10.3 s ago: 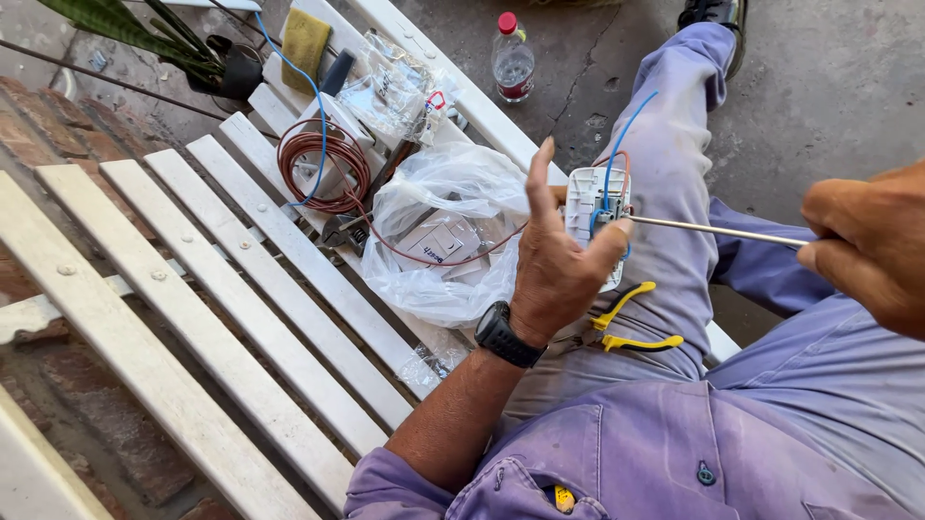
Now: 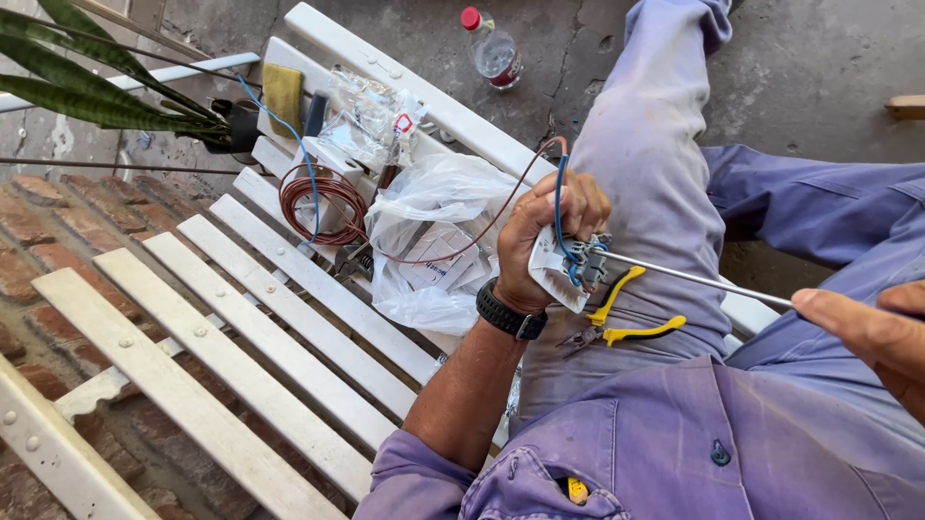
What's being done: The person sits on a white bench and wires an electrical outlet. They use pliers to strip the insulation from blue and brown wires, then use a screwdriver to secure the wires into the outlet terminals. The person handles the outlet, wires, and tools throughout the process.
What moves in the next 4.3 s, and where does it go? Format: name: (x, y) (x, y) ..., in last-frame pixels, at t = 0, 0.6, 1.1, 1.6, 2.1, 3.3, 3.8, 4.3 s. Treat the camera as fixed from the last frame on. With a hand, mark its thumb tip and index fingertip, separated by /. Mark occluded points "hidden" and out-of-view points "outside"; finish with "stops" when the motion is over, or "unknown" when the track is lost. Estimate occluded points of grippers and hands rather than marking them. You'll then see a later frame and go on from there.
white electrical outlet: (569, 269) (570, 269) (570, 269) (560, 268) (562, 266) (558, 269) (535, 286) (412, 327)
blue-handled screwdriver: (773, 299) (774, 306) (772, 302) (770, 297) (774, 301) (782, 305) (658, 220) (523, 127)
brown wire: (484, 234) (485, 232) (488, 232) (481, 239) (480, 236) (470, 240) (436, 239) (319, 319)
left hand: (561, 198)/(567, 230) (561, 201)/(567, 233) (563, 197)/(564, 233) (553, 191)/(555, 226) (558, 193)/(559, 226) (555, 200)/(567, 230) (523, 207)/(540, 234) (373, 262)/(403, 281)
right hand: (861, 366)/(796, 317) (860, 341)/(803, 298) unknown

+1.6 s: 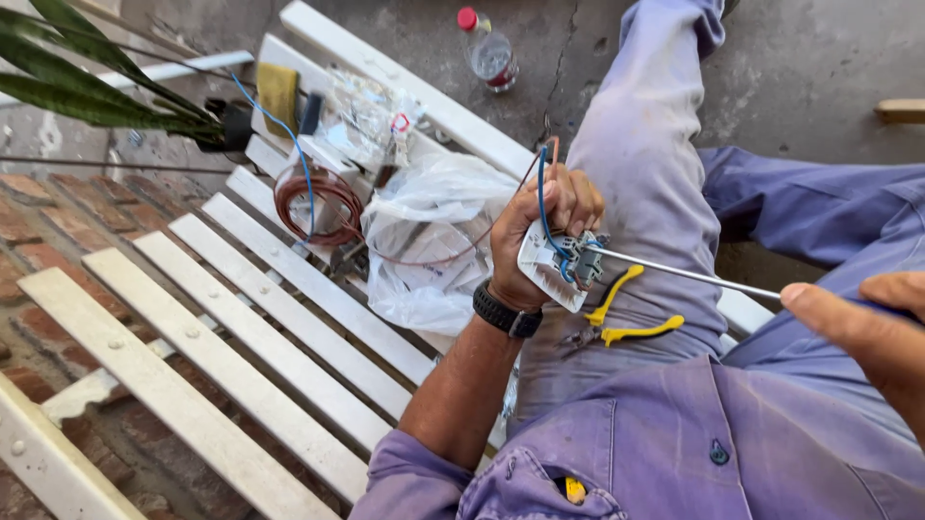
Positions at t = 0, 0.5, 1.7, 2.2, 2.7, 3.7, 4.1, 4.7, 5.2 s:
white electrical outlet: (562, 266) (564, 263) (560, 267) (536, 283) (412, 325) (391, 320) (431, 309) (448, 300) (452, 296)
blue-handled screwdriver: (769, 295) (772, 299) (779, 303) (656, 216) (524, 123) (412, 172) stops
brown wire: (481, 235) (480, 233) (470, 237) (435, 236) (316, 318) (413, 211) (434, 231) (462, 230) (462, 224)
left hand: (555, 188)/(557, 223) (560, 189)/(560, 223) (558, 196)/(569, 227) (525, 204)/(541, 231) (372, 259)/(402, 279) (356, 260)/(382, 267) (367, 205)/(431, 245) (382, 225)/(475, 232) (384, 222)/(480, 223)
right hand: (845, 323)/(797, 288) (850, 334)/(795, 294) (870, 322)/(803, 292) unknown

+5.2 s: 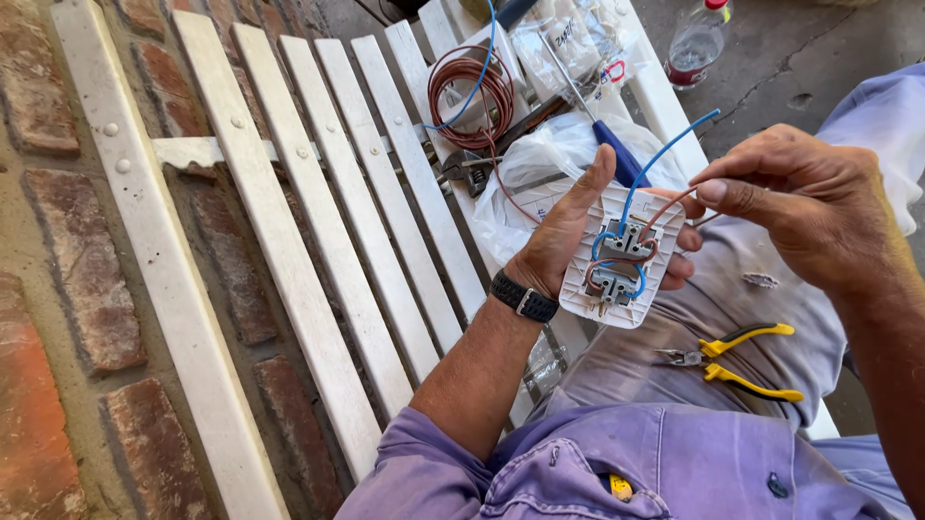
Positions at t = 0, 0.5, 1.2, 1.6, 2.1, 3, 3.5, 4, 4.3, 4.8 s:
white electrical outlet: (620, 259) (620, 250) (605, 276) (596, 260) (594, 267) (601, 276) (606, 278) (614, 273) (612, 273) (618, 278)
yellow-handled pliers: (721, 361) (721, 361) (721, 361) (729, 367) (752, 301) (707, 227) (710, 223) (719, 217) (713, 219) (719, 228)
brown wire: (681, 196) (687, 176) (687, 208) (687, 175) (690, 175) (666, 203) (671, 204) (687, 201) (674, 206) (674, 211)
left hand: (600, 152)/(700, 205) (620, 161)/(691, 194) (630, 223)/(663, 224) (612, 203)/(650, 200) (605, 210)/(645, 206) (620, 220)/(656, 225) (629, 225)/(663, 232) (639, 229)/(667, 225) (635, 231)/(661, 223) (639, 238)/(664, 239)
right hand: (700, 192)/(702, 185) (715, 195)/(721, 186) (717, 198)/(723, 147) (725, 399)/(704, 352) (754, 330)/(721, 303) (691, 246)/(665, 231) (697, 244)/(673, 227) (698, 236)/(691, 229) (699, 237)/(678, 234) (711, 248)/(668, 200)

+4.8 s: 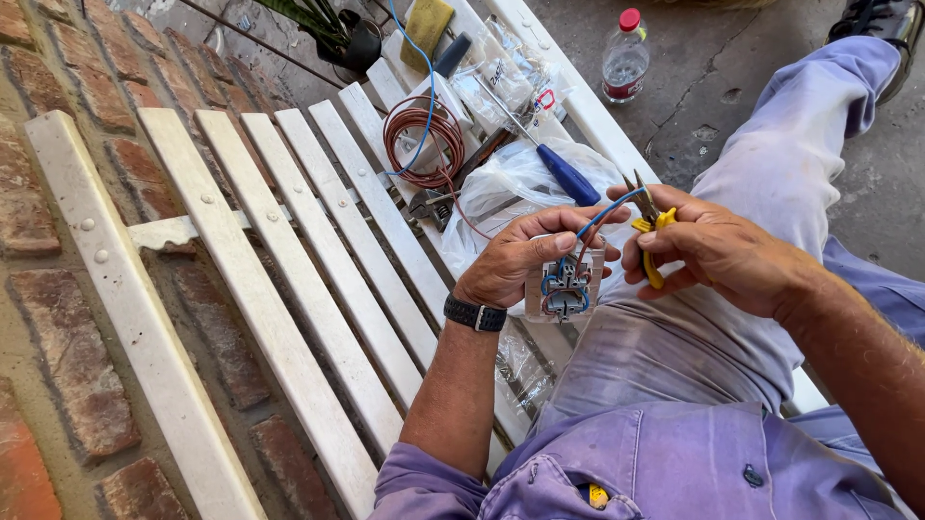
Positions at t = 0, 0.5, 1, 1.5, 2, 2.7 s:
white electrical outlet: (564, 285) (562, 293) (562, 284) (562, 282) (548, 268) (679, 293)
yellow-handled pliers: (653, 224) (653, 227) (659, 221) (661, 221) (681, 212) (884, 153)
brown wire: (607, 215) (611, 226) (610, 215) (611, 218) (609, 185) (609, 185)
left hand: (573, 244)/(598, 242) (575, 248)/(595, 252) (574, 239)/(600, 233) (574, 243)/(599, 236) (535, 219)/(559, 217) (706, 245)/(731, 227)
right hand: (645, 243)/(602, 206) (646, 249)/(607, 224) (638, 235)/(623, 225) (620, 241)/(636, 241) (654, 233)/(654, 208) (772, 178)/(819, 143)

